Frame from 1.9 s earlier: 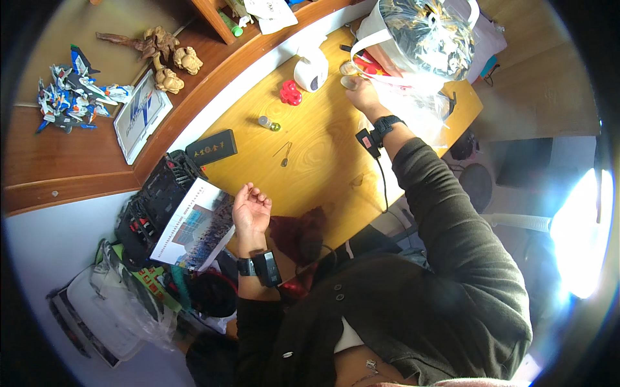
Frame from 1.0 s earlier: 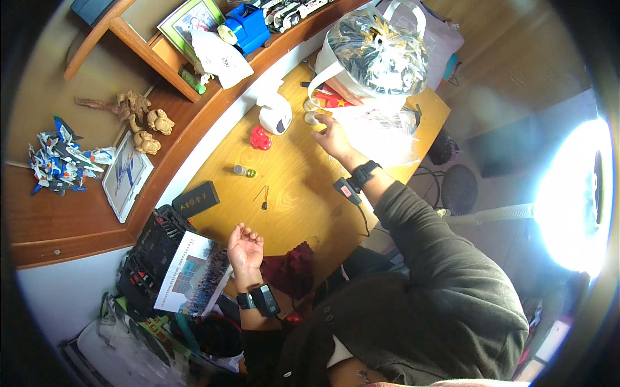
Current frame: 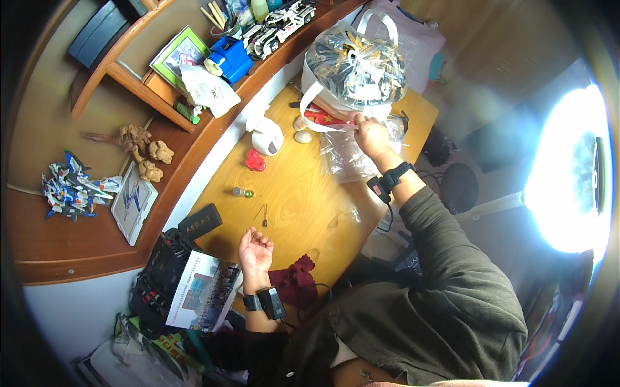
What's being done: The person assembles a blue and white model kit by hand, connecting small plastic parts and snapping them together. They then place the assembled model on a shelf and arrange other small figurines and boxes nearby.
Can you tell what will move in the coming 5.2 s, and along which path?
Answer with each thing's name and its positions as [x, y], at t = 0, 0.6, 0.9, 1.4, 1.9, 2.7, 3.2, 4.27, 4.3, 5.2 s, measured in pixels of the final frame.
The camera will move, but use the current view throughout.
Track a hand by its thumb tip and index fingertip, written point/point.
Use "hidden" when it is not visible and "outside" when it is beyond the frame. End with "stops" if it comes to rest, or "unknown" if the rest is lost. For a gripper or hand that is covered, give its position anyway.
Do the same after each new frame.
white tote bag with foil top: [353, 72] [354, 74] [356, 67] [362, 52] [368, 49] stops
left hand: [247, 229]/[252, 229] [253, 225]/[258, 225] [248, 233]/[252, 233] [247, 232]/[251, 232] [245, 229]/[250, 229] [228, 244]/[232, 244] [230, 241]/[233, 241] [229, 240]/[233, 239] [229, 241]/[233, 239] [233, 236]/[238, 236]
right hand: [358, 130]/[356, 118] [333, 133]/[332, 114] [328, 118]/[331, 108] [337, 101]/[339, 79] [311, 136]/[313, 126] [232, 67]/[233, 50] [249, 38]/[261, 29] [287, 30]/[290, 33] [289, 30]/[292, 33] [290, 26]/[289, 30]

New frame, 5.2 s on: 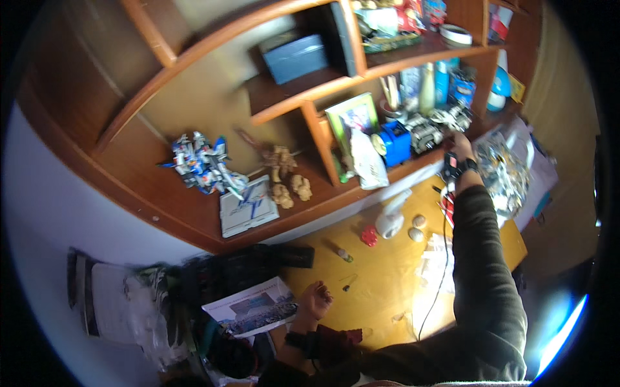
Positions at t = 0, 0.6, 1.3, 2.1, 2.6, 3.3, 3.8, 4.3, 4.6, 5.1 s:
white and black model race car: [438, 127] [435, 124] [455, 136] [223, 241] [129, 151] [190, 12] [210, 7] [202, 3] [198, 7] [204, 18]
left hand: [315, 282]/[319, 285] [319, 279]/[322, 281] [319, 273]/[323, 275] [221, 261]/[227, 222] [146, 180]/[166, 150] [152, 79]/[162, 72] [172, 65]/[183, 54] [172, 62]/[192, 47] [159, 67]/[177, 59] [171, 104]/[196, 89]
right hand: [443, 126]/[441, 129] [440, 123]/[438, 124] [469, 141]/[466, 138] [321, 190]/[310, 164] [258, 65]/[242, 67] outside outside/[271, 11] [219, 26]/outside [207, 52]/outside [217, 53]/outside

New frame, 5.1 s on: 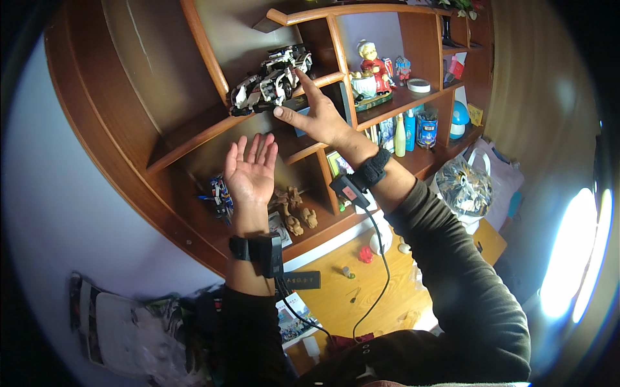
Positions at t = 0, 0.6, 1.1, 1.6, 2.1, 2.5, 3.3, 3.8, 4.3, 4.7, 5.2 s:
blue train-shaped pencil sharpener: [378, 179] [378, 179] [378, 179] [378, 179] [377, 175] [375, 172] [393, 159] stops
crumpled white packet: [360, 192] [360, 192] [360, 192] [360, 192] [360, 192] [360, 192] [360, 192] [360, 192] [355, 189] [379, 174] [386, 160]
left hand: [232, 144]/[246, 136] [289, 235]/[321, 216] [320, 270]/[354, 261] [324, 279]/[337, 279] [311, 287]/[320, 286] [308, 290]/[318, 288] [312, 295]/[320, 292] [318, 295]/[326, 291] [317, 291]/[326, 289] stops
right hand: [278, 114]/[301, 72] [295, 276]/[296, 230] [359, 269]/[366, 250] [382, 230]/[385, 220] [374, 190]/[392, 171] [368, 187]/[379, 165] [394, 164]/[400, 153] [390, 170]/[392, 157] [371, 203]/[368, 203] [387, 186]/[383, 184] [393, 169]/[392, 168]

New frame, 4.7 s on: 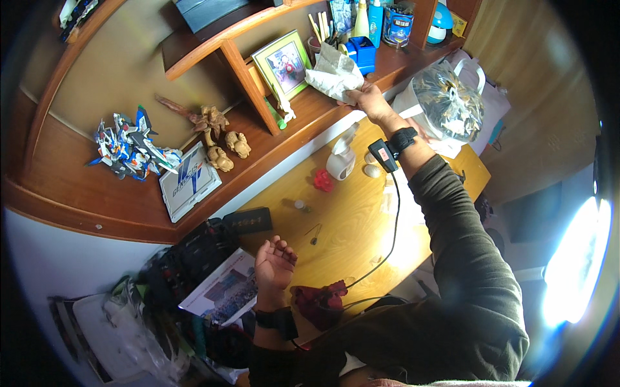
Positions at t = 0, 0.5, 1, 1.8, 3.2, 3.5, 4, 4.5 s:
crumpled white packet: [334, 74] [343, 55] [332, 68] [323, 64] [325, 72] stops
small white pointed figurine: [285, 107] [285, 107] [285, 107] [285, 107] [300, 101] [265, 133] [252, 120] [249, 116]
left hand: [266, 241]/[276, 239] [268, 238]/[278, 235] [267, 240]/[276, 236] [272, 246]/[280, 243] [268, 261]/[278, 259] [273, 258]/[282, 256] [262, 268]/[270, 264] [261, 270]/[270, 267]
right hand: [345, 91]/[340, 89] [353, 69]/[352, 68] [339, 81]/[338, 78] [323, 77]/[329, 76] [309, 125]/[304, 113] [286, 158]/[279, 143] [265, 139]/[260, 130] [258, 131]/[257, 125]

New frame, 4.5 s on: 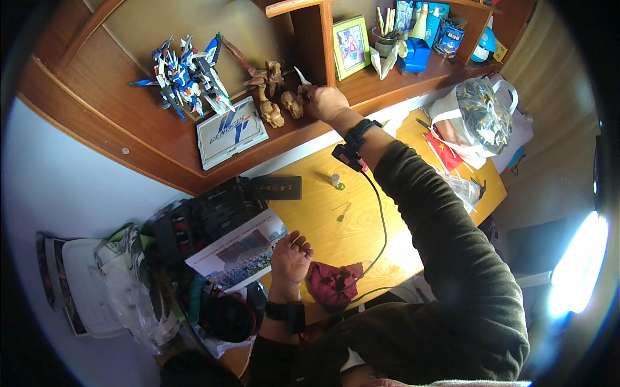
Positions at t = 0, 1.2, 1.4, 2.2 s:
left hand: [286, 235]/[295, 234] [330, 227]/[367, 223] [330, 243]/[346, 244] [375, 286]/[386, 288]
right hand: [311, 100]/[309, 95] [386, 226]/[390, 212] [420, 228]/[413, 224] [480, 254]/[466, 260]

